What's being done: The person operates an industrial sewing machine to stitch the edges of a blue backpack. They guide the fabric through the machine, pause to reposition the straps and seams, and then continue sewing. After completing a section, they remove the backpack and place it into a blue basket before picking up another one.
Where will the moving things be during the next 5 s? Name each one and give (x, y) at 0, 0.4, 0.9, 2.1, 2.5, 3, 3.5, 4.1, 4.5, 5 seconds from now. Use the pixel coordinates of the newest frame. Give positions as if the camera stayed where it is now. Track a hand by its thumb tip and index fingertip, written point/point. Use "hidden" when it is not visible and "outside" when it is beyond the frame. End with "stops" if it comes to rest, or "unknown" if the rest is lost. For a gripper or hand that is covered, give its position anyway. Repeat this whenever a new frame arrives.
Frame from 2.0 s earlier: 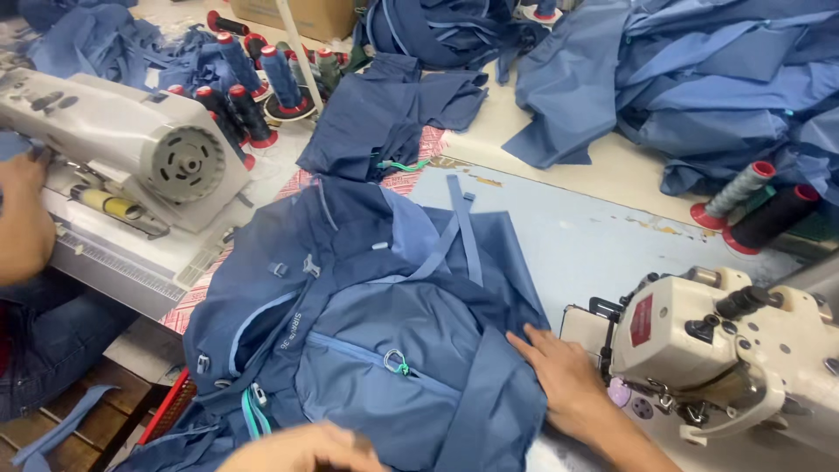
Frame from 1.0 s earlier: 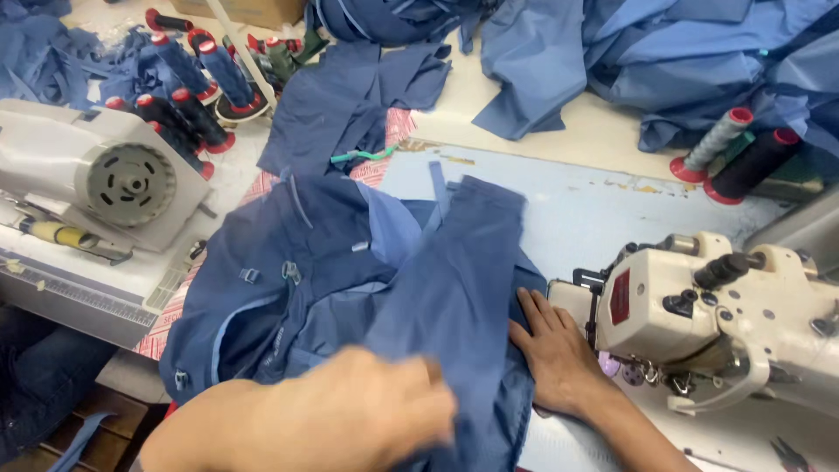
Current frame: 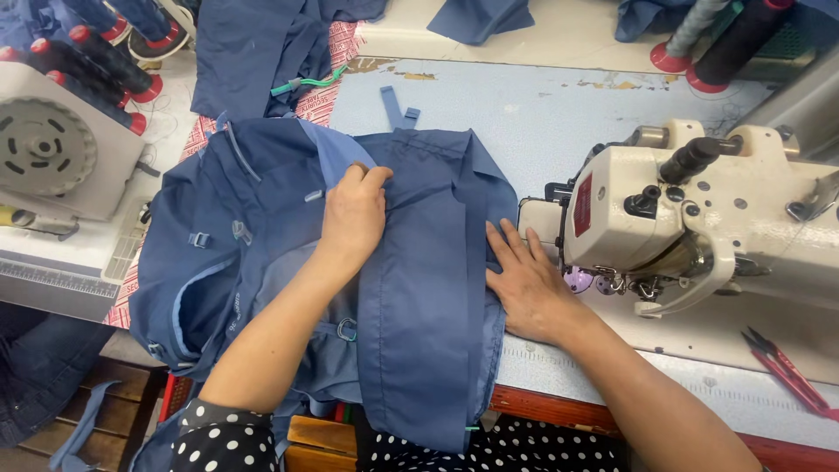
blue backpack body with straps and buckles: (295, 256) (295, 256) (295, 256) (311, 298) (318, 332) (327, 348) (337, 348) (342, 336) (346, 333) (348, 322)
dark blue fabric collar panel with drawcord: (419, 288) (424, 291) (280, 277) (456, 330) (477, 361) (488, 375) (498, 370) (503, 364) (501, 361) (506, 352)
left hand: (377, 191)/(387, 176) (400, 197)/(382, 163) (281, 177)/(255, 152) (493, 255)/(493, 242) (549, 306)/(542, 257) (542, 323)/(545, 273) (555, 314)/(554, 262) (554, 312)/(551, 262) (556, 314)/(553, 262) (554, 305)/(541, 259)
right hand: (472, 309)/(464, 259) (475, 305)/(466, 261) (476, 312)/(453, 256) (510, 378)/(504, 346) (500, 426)/(497, 381) (521, 416)/(516, 398) (526, 434)/(520, 421) (528, 445)/(524, 433) (542, 445)/(529, 431) (550, 436)/(544, 428)

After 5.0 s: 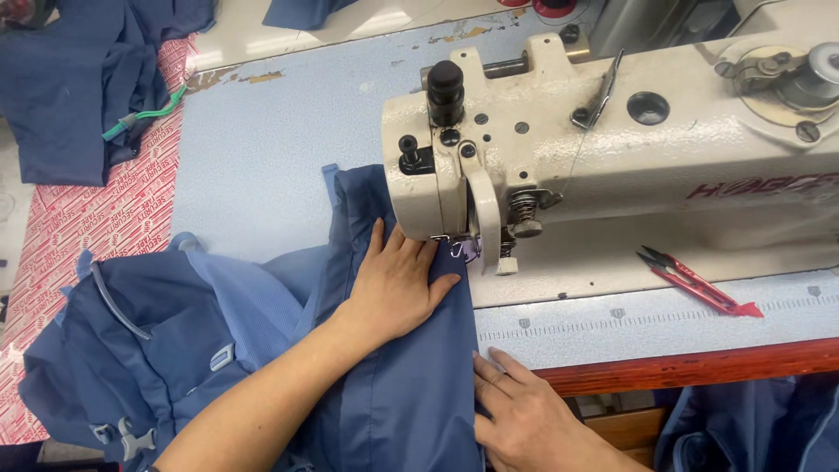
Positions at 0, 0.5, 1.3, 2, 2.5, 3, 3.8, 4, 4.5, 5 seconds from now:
blue backpack body with straps and buckles: (210, 374) (218, 377) (218, 330) (222, 317) (221, 315) (213, 312) (212, 335) (221, 344) (229, 347) (231, 334)
dark blue fabric collar panel with drawcord: (406, 347) (400, 324) (413, 263) (429, 242) (440, 256) (432, 257) (389, 273) (388, 281) (392, 284) (390, 275)
left hand: (458, 279)/(437, 234) (446, 354)/(453, 320) (429, 272)/(431, 265) (450, 170)/(447, 166) (415, 190)/(408, 177) (422, 184)/(419, 180) (451, 408)/(441, 334) (430, 352)/(425, 354) (430, 336)/(438, 328) (443, 334)/(451, 330)
right hand: (478, 419)/(473, 412) (460, 430)/(463, 396) (483, 361)/(476, 338) unknown

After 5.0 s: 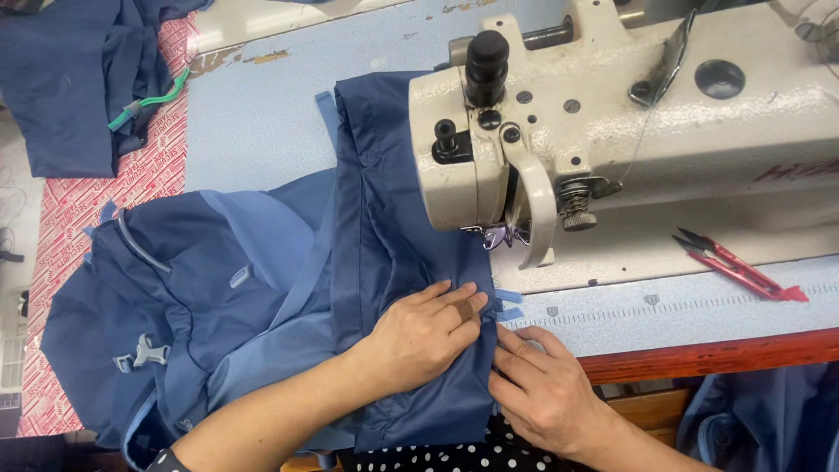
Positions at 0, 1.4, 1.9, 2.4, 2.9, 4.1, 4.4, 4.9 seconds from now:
blue backpack body with straps and buckles: (249, 328) (256, 293) (253, 328) (258, 337) (251, 319) (260, 292) stops
dark blue fabric collar panel with drawcord: (409, 262) (399, 223) (404, 232) (402, 236) (398, 231) (386, 193) stops
left hand: (466, 323)/(474, 318) (477, 295)/(479, 275) (464, 368)/(447, 336) (463, 314)/(447, 299) (465, 337)/(471, 339) (463, 292)/(472, 295) (472, 329)/(480, 322) (472, 313)/(475, 311)

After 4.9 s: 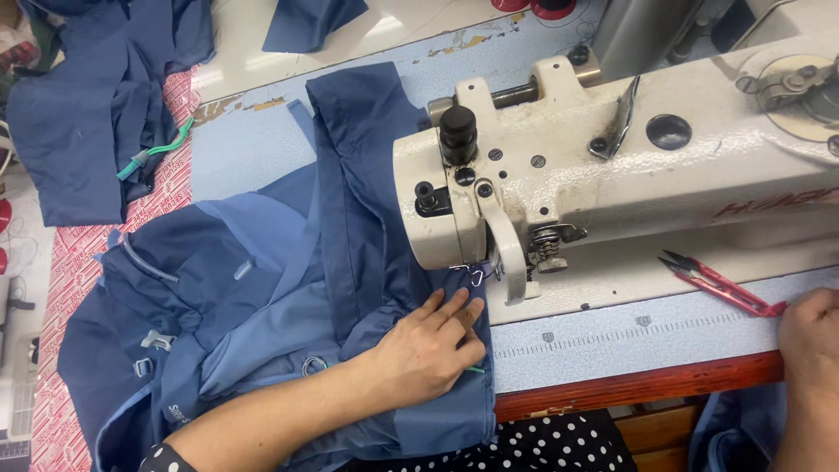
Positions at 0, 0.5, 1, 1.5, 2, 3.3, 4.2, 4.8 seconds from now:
blue backpack body with straps and buckles: (256, 334) (257, 325) (259, 319) (262, 335) (272, 377) (281, 334) (274, 358) (259, 366)
dark blue fabric collar panel with drawcord: (374, 236) (368, 226) (363, 221) (369, 219) (381, 242) (359, 200) (338, 249) (361, 301)
left hand: (463, 345)/(466, 343) (468, 323)/(468, 317) (462, 314)/(463, 313) (455, 333)/(458, 320) (440, 387)/(388, 339) (281, 244)/(266, 216) (278, 370)/(301, 342) (470, 454)/(467, 443)
right hand: (838, 296)/(814, 322) (820, 321)/(812, 321) (810, 315)/(838, 299) (607, 342)/(617, 289) (505, 450)/(467, 418) outside/(472, 455) outside/(474, 454) outside

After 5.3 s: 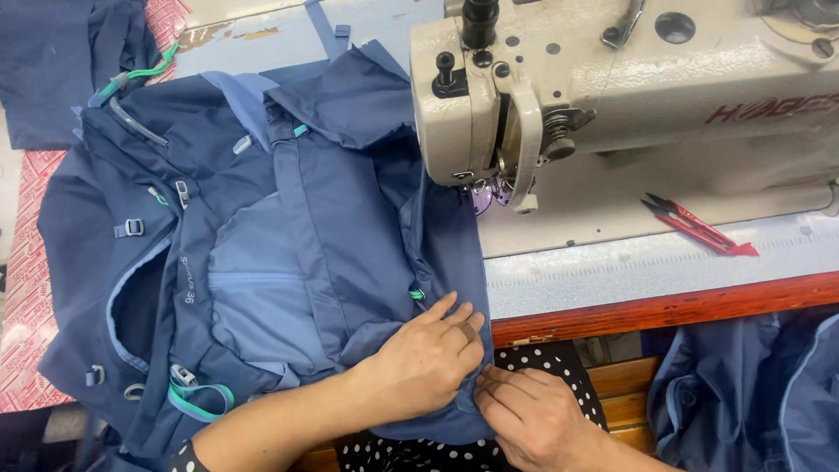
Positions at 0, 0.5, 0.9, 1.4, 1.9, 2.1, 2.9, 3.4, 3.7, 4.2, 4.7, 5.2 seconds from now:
blue backpack body with straps and buckles: (256, 269) (252, 261) (249, 224) (253, 190) (247, 205) (252, 221) (270, 238) (265, 230) (262, 232) (259, 221) (260, 195) (263, 188)
dark blue fabric collar panel with drawcord: (354, 223) (354, 209) (347, 172) (341, 134) (344, 120) (353, 111) (364, 192) (365, 194) (366, 190) (363, 182) (360, 145) (360, 127)
left hand: (455, 357)/(472, 344) (447, 346)/(473, 319) (454, 302)/(472, 275) (457, 241)/(467, 236) (339, 228)/(355, 231) (404, 201)/(416, 189) (441, 294)/(429, 283) (435, 296)/(437, 285) (438, 317)/(452, 311) (476, 316)/(471, 315) (467, 275)/(463, 272) (396, 246)/(400, 220)
right hand: (492, 412)/(474, 395) (486, 375)/(476, 367) (490, 340)/(469, 324) (476, 324)/(459, 282) (455, 335)/(429, 264) (390, 326)/(380, 252) (510, 278)/(483, 245) (491, 339)/(471, 319) (495, 346)/(485, 340) (488, 338)/(490, 341) (488, 297)/(478, 296) (498, 304)/(473, 287)

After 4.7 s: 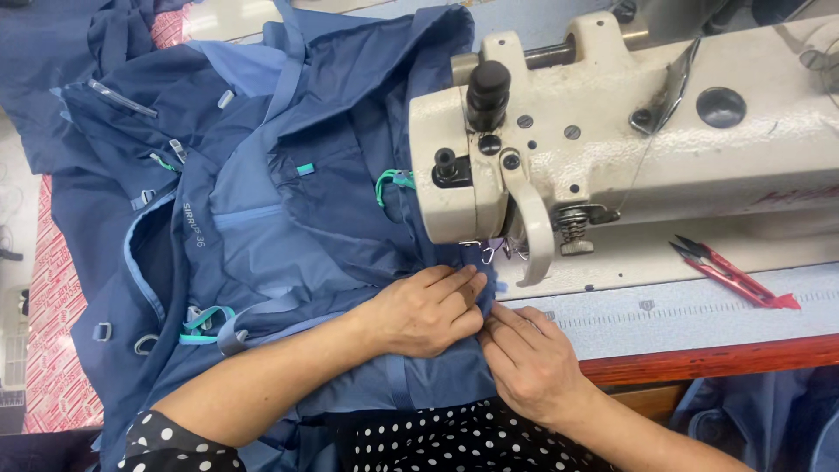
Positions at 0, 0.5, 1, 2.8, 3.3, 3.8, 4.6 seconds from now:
blue backpack body with straps and buckles: (256, 236) (257, 231) (270, 243) (262, 225) (261, 224) (261, 232) (270, 222)
dark blue fabric collar panel with drawcord: (361, 177) (359, 163) (372, 175) (359, 143) (356, 143) (364, 158) (374, 162)
left hand: (470, 318)/(468, 311) (396, 288)/(400, 264) (463, 318)/(462, 318) (471, 290)/(474, 278) (470, 299)/(469, 282) (312, 293)/(291, 249) (411, 281)/(409, 283)

